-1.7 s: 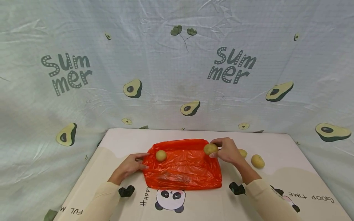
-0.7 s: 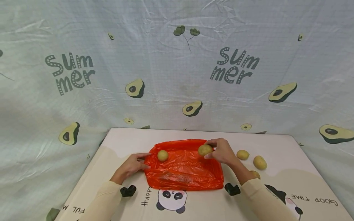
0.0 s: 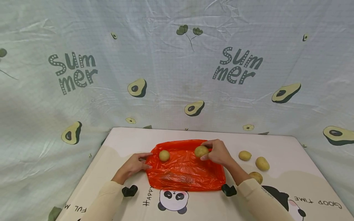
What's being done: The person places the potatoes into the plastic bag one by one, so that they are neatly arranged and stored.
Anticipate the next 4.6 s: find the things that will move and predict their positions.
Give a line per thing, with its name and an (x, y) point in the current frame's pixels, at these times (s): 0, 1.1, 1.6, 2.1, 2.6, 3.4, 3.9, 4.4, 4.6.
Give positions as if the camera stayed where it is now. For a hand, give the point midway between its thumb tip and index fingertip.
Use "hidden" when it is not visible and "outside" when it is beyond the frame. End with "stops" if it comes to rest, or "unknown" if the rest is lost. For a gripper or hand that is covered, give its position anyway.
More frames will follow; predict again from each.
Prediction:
yellow-brown oval potato: (201, 152) (193, 152) (190, 152) (187, 153) (185, 153) (182, 154) (180, 153) stops
right hand: (199, 152) (190, 152) (186, 152) (184, 152) (181, 153) (178, 153) (176, 153) stops

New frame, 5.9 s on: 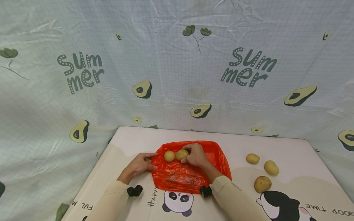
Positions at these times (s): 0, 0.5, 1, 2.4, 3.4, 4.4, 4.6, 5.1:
right hand: (179, 154) (179, 155) (183, 153) (204, 149) (219, 148) (231, 149) (234, 150) (240, 153)

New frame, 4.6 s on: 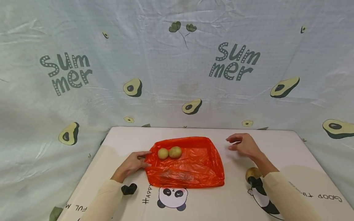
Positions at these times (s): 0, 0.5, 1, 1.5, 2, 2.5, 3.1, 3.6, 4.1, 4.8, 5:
small yellow potato: (244, 153) (244, 153) (244, 153) (244, 153) (244, 153) (244, 153) (244, 153) (244, 153) (239, 152) (233, 150) (231, 150)
right hand: (225, 144) (232, 146) (237, 147) (239, 148) (240, 150) (240, 152) (240, 153) (239, 152) (235, 153) (229, 151) (227, 150)

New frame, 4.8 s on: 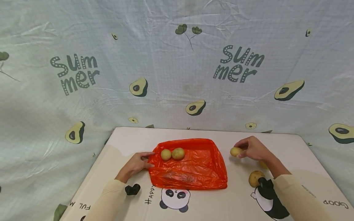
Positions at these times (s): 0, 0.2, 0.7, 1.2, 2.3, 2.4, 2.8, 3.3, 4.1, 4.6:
small yellow potato: (236, 152) (235, 152) (230, 151) (223, 151) (213, 151) (212, 151) (208, 150) (205, 150) (199, 151) (196, 151)
right hand: (232, 153) (230, 152) (226, 152) (219, 152) (209, 152) (207, 152) (204, 151) (201, 151) (195, 151) (192, 152)

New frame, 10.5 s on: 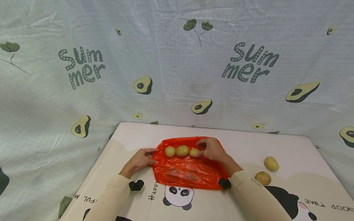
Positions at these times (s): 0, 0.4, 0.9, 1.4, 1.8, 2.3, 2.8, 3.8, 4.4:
right hand: (193, 150) (201, 147) (213, 145) (231, 144) (246, 146) (260, 152) (268, 159) (265, 164) (262, 162)

